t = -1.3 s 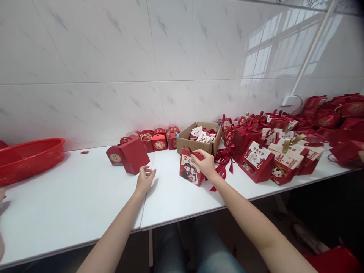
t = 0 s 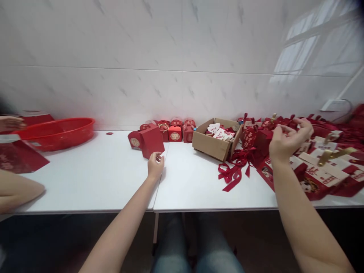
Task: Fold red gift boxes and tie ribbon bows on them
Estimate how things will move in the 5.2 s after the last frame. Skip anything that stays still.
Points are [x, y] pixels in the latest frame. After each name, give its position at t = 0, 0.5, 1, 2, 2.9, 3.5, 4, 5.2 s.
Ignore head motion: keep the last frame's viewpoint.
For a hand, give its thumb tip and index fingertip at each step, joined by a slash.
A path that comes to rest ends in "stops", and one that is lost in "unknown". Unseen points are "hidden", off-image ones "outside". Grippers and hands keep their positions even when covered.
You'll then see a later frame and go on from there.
red gift box with window: [152, 142] [152, 142] [152, 142] hidden [187, 161] [186, 163] [186, 163] [191, 179]
white printed folding card: hidden hidden hidden [189, 169] [200, 163] stops
right hand: [276, 129]/[292, 119] [214, 141]/[215, 146] [219, 133]/[221, 132] [189, 165]/[192, 157] [191, 178]/[204, 142] [190, 181]/[200, 146] [190, 181]/[199, 149] [210, 153]/[200, 142]

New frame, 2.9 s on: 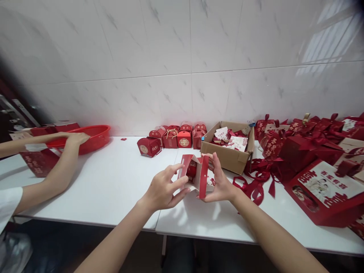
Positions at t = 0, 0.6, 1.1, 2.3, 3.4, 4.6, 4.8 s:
red gift box with window: [195, 174] [193, 177] [194, 177] [199, 198] [178, 178] [186, 198] [189, 198]
white printed folding card: [210, 180] [210, 180] [210, 180] [210, 180] [210, 180] [215, 152] [209, 160]
left hand: [185, 188]/[186, 182] [179, 193]/[179, 188] [179, 192]/[182, 187] [198, 171]/[203, 166] [180, 159]/[182, 157] [186, 167]/[183, 167] [187, 167]/[185, 166]
right hand: [200, 197]/[215, 155] [197, 200]/[210, 161] [198, 200]/[208, 165] [222, 170]/[210, 154] [211, 166]/[205, 156] [217, 155]/[214, 152] [214, 160]/[212, 153]

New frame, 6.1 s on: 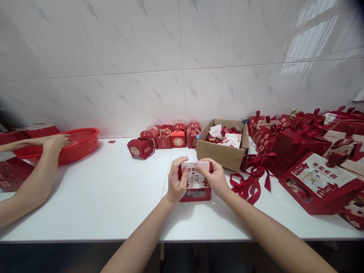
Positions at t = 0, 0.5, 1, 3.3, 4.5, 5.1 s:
red gift box with window: [196, 186] [196, 186] [196, 185] [193, 183] [199, 181] [202, 179]
white printed folding card: [196, 176] [196, 176] [196, 176] [192, 175] [200, 172] [202, 170]
cardboard box of cards and ribbons: [223, 143] [223, 143] [223, 143] [219, 138] [220, 134] [227, 143]
left hand: [186, 169]/[187, 161] [185, 169]/[188, 163] [185, 169]/[187, 163] [193, 167]/[191, 156] [198, 165]/[195, 162] [200, 164]/[195, 163]
right hand: [196, 167]/[198, 166] [197, 166]/[198, 165] [197, 166]/[198, 166] [208, 161]/[209, 152] [217, 155]/[216, 147] [222, 136]/[220, 128]

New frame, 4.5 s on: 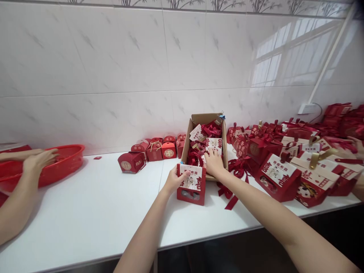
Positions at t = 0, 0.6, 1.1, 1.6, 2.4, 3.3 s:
cardboard box of cards and ribbons: [206, 144] [213, 151] stops
short red ribbon loop: hidden [203, 142] [193, 166] stops
left hand: [189, 171]/[186, 169] [191, 170]/[187, 171] [193, 171]/[185, 173] [182, 163]/[183, 161] [193, 163]/[195, 165] [193, 165]/[194, 165]
right hand: [205, 162]/[204, 155] [206, 145]/[205, 139] [196, 163]/[193, 161] stops

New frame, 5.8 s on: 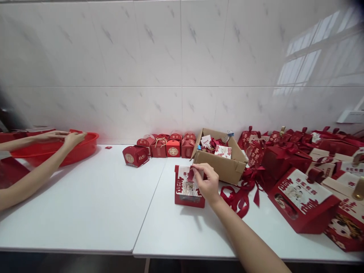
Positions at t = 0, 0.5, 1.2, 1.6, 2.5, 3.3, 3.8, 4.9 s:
white printed folding card: [189, 182] [189, 182] [190, 185] [193, 182] [193, 183] [190, 182] [198, 182] [192, 189]
short red ribbon loop: [191, 174] [191, 174] [192, 175] [209, 152] hidden hidden hidden hidden
right hand: [196, 169]/[193, 168] [196, 169]/[193, 168] [196, 170]/[193, 169] [211, 153]/[209, 151] [195, 169]/[194, 172] [192, 173]/[188, 172] [194, 173]/[190, 174] [188, 173]/[189, 179]

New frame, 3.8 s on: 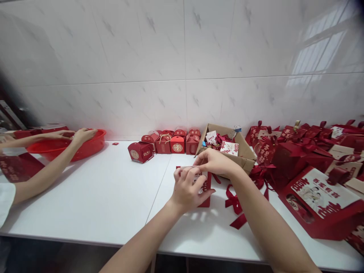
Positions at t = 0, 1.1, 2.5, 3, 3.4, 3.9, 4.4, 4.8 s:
red gift box with window: [200, 190] [196, 194] [195, 194] [195, 196] [195, 197] [193, 200] [192, 213] [191, 214]
white printed folding card: [201, 180] [195, 188] [195, 188] [195, 190] [195, 190] [189, 194] [196, 199] [196, 199]
short red ribbon loop: hidden hidden [192, 173] [192, 174] [188, 175] [193, 178] [186, 191] [186, 191]
left hand: [213, 188]/[205, 180] [190, 175]/[189, 177] [185, 176]/[188, 177] [185, 176]/[189, 177] [186, 177]/[188, 179] [182, 178]/[187, 179] [182, 186]/[187, 193] [181, 188]/[186, 194]
right hand: [198, 170]/[194, 172] [191, 171]/[192, 177] [197, 178]/[191, 175] [194, 181]/[190, 177] [191, 177]/[189, 177] [188, 167]/[191, 179] [192, 185]/[191, 185] [190, 186]/[190, 181]

